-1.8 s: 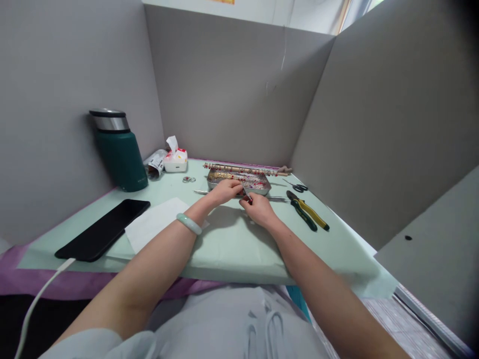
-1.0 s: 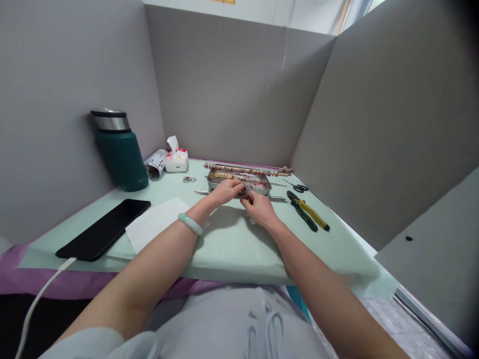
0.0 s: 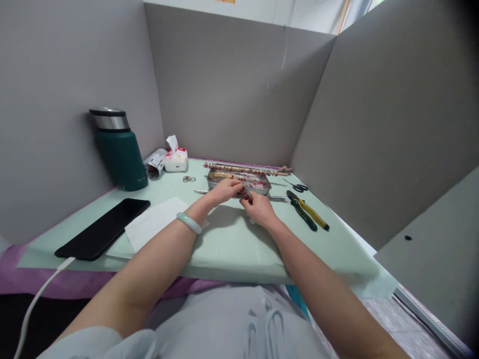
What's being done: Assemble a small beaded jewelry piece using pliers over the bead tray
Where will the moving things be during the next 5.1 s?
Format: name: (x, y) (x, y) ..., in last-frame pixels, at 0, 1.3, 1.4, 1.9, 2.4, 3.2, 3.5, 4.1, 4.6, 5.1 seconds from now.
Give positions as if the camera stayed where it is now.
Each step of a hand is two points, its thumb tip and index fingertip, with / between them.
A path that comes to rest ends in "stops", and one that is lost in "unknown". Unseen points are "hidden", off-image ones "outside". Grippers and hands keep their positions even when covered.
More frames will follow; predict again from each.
left hand: (244, 186)/(242, 195) (243, 186)/(242, 193) (244, 186)/(242, 193) (243, 189)/(242, 192) (243, 186)/(242, 191) (242, 182)/(239, 187) (241, 182)/(238, 187) (243, 182)/(240, 186) (240, 183)/(234, 188) (241, 184)/(234, 189)

